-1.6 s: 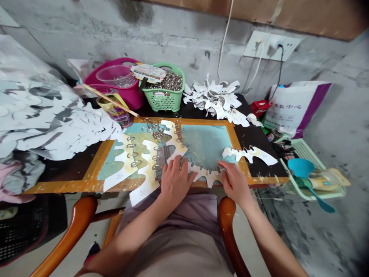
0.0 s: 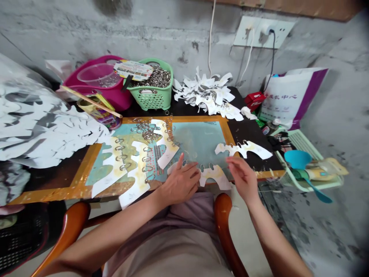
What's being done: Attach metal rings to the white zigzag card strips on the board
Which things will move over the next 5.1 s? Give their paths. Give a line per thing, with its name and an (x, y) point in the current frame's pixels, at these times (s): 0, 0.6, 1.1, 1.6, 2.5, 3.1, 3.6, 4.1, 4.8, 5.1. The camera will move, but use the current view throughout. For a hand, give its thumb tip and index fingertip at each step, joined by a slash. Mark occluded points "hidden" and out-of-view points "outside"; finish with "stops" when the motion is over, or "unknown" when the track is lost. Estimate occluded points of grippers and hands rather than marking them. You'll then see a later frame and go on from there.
white zigzag card strip with rings: (206, 174) (204, 169) (212, 172) (210, 179) (209, 193) (207, 181) (203, 187) (201, 189) (203, 171) (203, 168)
left hand: (197, 180)/(202, 179) (208, 182)/(215, 174) (206, 181)/(214, 167) (213, 175)/(210, 179) unknown
right hand: (226, 168)/(220, 165) (220, 175)/(216, 161) (226, 166)/(225, 161) (223, 175)/(217, 172) (216, 195)/(215, 195) (220, 176)/(218, 174) (205, 191)/(210, 183) (208, 192)/(207, 187) (218, 171)/(213, 160) (221, 168)/(215, 167)

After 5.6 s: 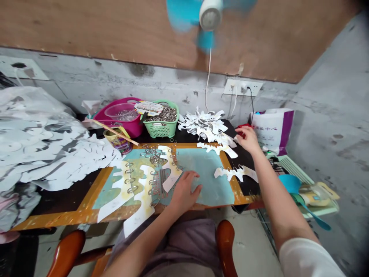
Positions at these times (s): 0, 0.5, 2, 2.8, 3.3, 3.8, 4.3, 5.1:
white zigzag card strip with rings: (238, 173) (239, 172) (214, 183) (219, 183) (220, 183) (221, 184) (220, 185) (226, 196)
left hand: (199, 185)/(200, 177) (216, 174)/(220, 174) (222, 192)/(225, 183) (223, 185)/(222, 187) (222, 185)/(221, 187) (221, 191)/(222, 192) (221, 197)/(224, 191) (229, 192)/(226, 196)
right hand: (235, 135)/(233, 131) (253, 173)/(252, 169) (232, 190)/(229, 180) (228, 193)/(228, 191) (229, 190)/(227, 190) (230, 194)/(225, 192) (228, 188)/(230, 190) (239, 190)/(236, 195)

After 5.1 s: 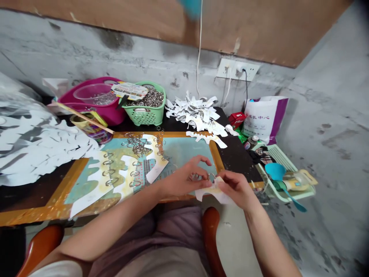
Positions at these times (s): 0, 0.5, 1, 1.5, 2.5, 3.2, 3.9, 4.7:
white zigzag card strip with rings: (208, 189) (200, 191) (186, 182) (178, 186) (174, 189) (169, 200) (169, 183) (173, 195)
left hand: (212, 185)/(209, 188) (187, 192)/(191, 188) (188, 185)/(190, 187) (180, 192)/(182, 189) unknown
right hand: (223, 183)/(220, 187) (213, 188)/(209, 194) (213, 188)/(206, 185) (190, 190)/(192, 194) (183, 196)/(192, 202) (188, 209)/(192, 214) (183, 193)/(182, 192) (179, 191)/(177, 190)

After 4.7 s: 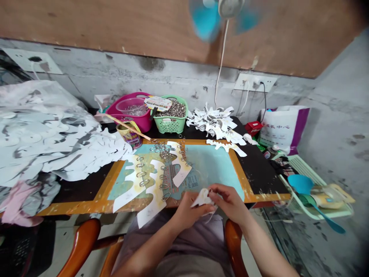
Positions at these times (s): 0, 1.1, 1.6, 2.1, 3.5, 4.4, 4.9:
white zigzag card strip with rings: (202, 199) (205, 225) (227, 178) (235, 148) stops
white zigzag card strip with rings: (180, 162) (180, 162) (180, 162) (180, 162) (180, 161) (190, 175) (192, 179)
left hand: (215, 206)/(204, 209) (202, 206)/(202, 221) (193, 188)/(199, 195) (195, 190)/(195, 181) (144, 178)/(147, 189) (89, 199)/(84, 206) (133, 259)/(139, 245)
right hand: (211, 194)/(207, 194) (212, 214)/(217, 222) (229, 172)/(228, 168) (197, 171)/(194, 156) (180, 190)/(173, 184) (204, 205)/(199, 199) (204, 209)/(199, 201)

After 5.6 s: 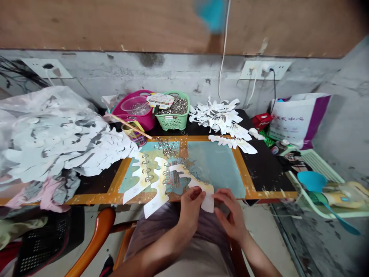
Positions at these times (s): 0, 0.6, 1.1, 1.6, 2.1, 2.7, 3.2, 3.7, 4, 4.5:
white zigzag card strip with rings: (195, 181) (196, 173) (196, 171) (191, 170) (200, 174) (201, 175) (201, 175) (204, 177) (202, 178) (201, 179)
left hand: (207, 192)/(202, 190) (206, 179)/(200, 181) (203, 178)/(201, 173) (205, 176)/(211, 169) (208, 177)/(209, 179) (208, 179)/(211, 178) (205, 181)/(211, 179) (208, 172)/(214, 173) (202, 179)/(207, 178) (206, 175)/(211, 176)
right hand: (216, 207)/(212, 196) (211, 179)/(208, 174) (209, 173)/(208, 174) (210, 173)/(208, 176) (217, 179)/(210, 173) (217, 182)/(211, 181) (217, 184)/(212, 172) (217, 184)/(214, 172) (214, 189)/(206, 181) (213, 188)/(207, 181)

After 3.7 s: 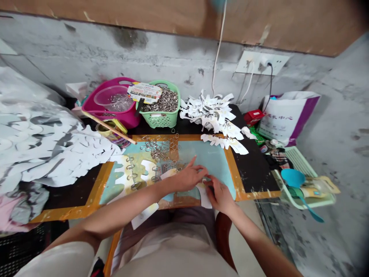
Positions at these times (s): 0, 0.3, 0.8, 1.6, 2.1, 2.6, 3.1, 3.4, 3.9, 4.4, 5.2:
white zigzag card strip with rings: (196, 182) (193, 182) (193, 184) (185, 180) (192, 184) (200, 187) (197, 182) (198, 178) (185, 168) (185, 171) (187, 185)
left hand: (200, 177)/(206, 178) (194, 185)/(199, 184) (198, 182)/(204, 182) (196, 197)/(200, 189) (197, 186)/(197, 177) (203, 181)/(197, 185) (198, 175)/(196, 180) (179, 171)/(185, 183) (190, 175)/(187, 178) (187, 175)/(183, 170) (191, 210)/(193, 206)
right hand: (209, 189)/(206, 177) (206, 194)/(198, 186) (205, 193)/(199, 186) (202, 192)/(200, 191) (202, 184)/(204, 188) (205, 180)/(213, 190) (198, 181)/(199, 184) (203, 179)/(205, 180) (209, 180)/(205, 169) (193, 174)/(192, 170) (194, 183)/(193, 186)

